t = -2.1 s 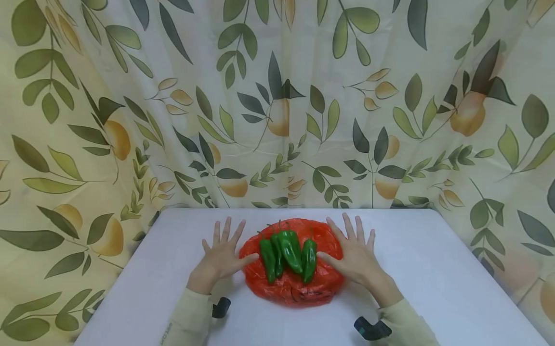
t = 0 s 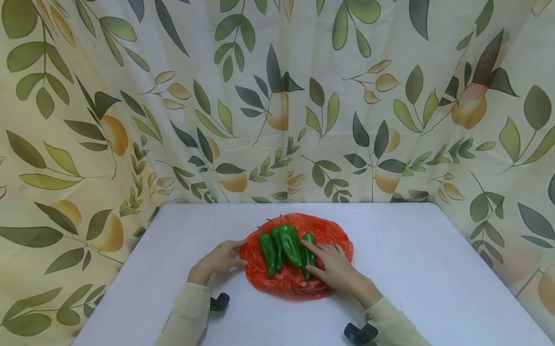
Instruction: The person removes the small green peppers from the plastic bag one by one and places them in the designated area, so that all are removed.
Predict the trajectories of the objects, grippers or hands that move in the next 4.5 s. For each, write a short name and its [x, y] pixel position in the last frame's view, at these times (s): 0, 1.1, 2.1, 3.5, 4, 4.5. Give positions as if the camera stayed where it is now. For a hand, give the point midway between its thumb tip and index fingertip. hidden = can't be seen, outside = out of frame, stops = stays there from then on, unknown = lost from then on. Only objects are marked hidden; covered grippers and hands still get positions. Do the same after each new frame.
small green pepper: [308, 254] [314, 252] [335, 234] [365, 247] stops
right hand: [313, 254] [318, 247] [340, 230] [369, 237] stops

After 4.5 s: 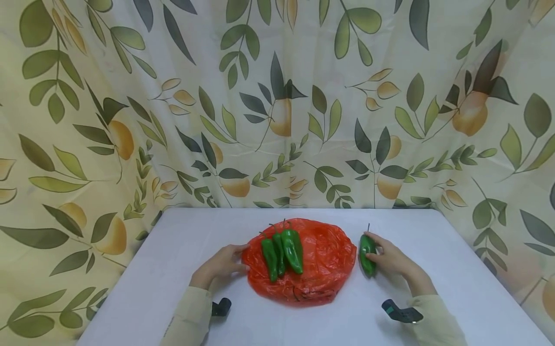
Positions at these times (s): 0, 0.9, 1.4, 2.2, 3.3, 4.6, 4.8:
large green pepper: [293, 250] [293, 250] [293, 250] [293, 250] [292, 248] [308, 242] [309, 240]
right hand: [374, 243] [377, 234] [360, 231] [323, 233] [298, 260] [311, 248] [313, 246]

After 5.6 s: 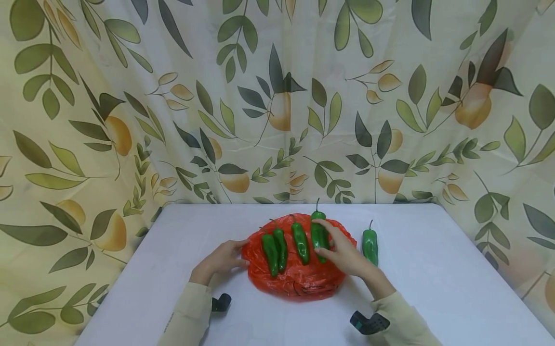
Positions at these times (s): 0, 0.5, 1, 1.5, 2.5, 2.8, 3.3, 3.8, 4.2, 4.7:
large green pepper: [320, 235] [329, 231] [340, 229] [355, 229] [380, 231] [386, 239] [385, 251] stops
right hand: [323, 235] [333, 228] [345, 225] [361, 221] [385, 222] [390, 228] [391, 238] [391, 240] [392, 239] [392, 235]

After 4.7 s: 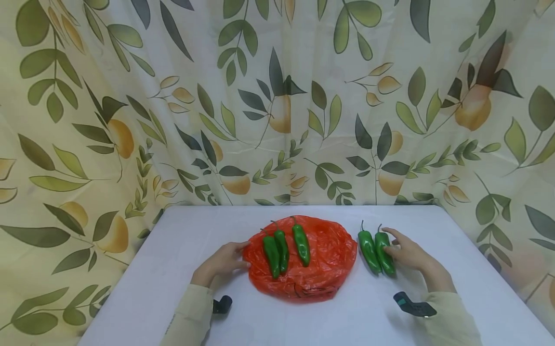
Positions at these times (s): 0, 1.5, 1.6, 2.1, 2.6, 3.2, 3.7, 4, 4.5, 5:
long green pepper: [302, 244] [302, 244] [302, 244] [302, 244] [302, 244] [301, 243] [306, 243] [309, 242] [321, 233] [325, 232]
right hand: [392, 237] [339, 227] [333, 228] [316, 239] [308, 254] [308, 259] [315, 255] [324, 251] [330, 231] [329, 232]

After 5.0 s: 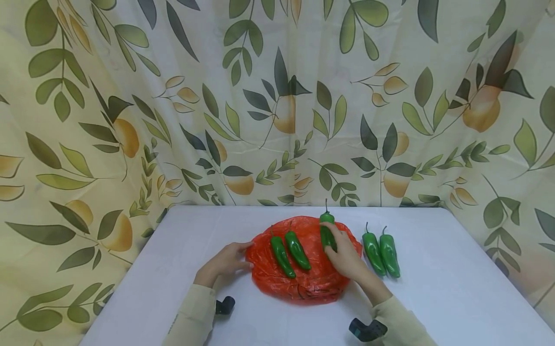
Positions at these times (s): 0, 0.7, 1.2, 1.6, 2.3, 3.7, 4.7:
long green pepper: [329, 234] [330, 235] [332, 240] [343, 243] [372, 238] [406, 257] [406, 257]
right hand: [333, 233] [334, 229] [337, 232] [349, 235] [378, 227] [412, 241] [413, 242]

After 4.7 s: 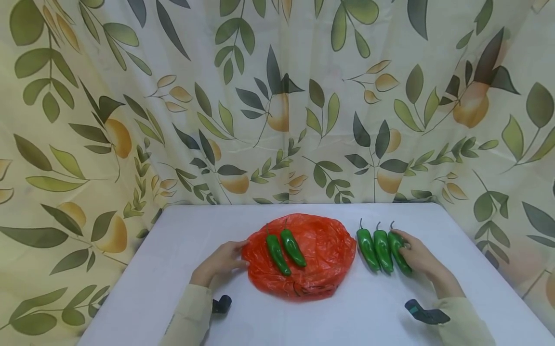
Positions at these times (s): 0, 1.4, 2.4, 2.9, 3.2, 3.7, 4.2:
right hand: [406, 237] [379, 223] [330, 252] [314, 246] [302, 245] [292, 243] [298, 239]

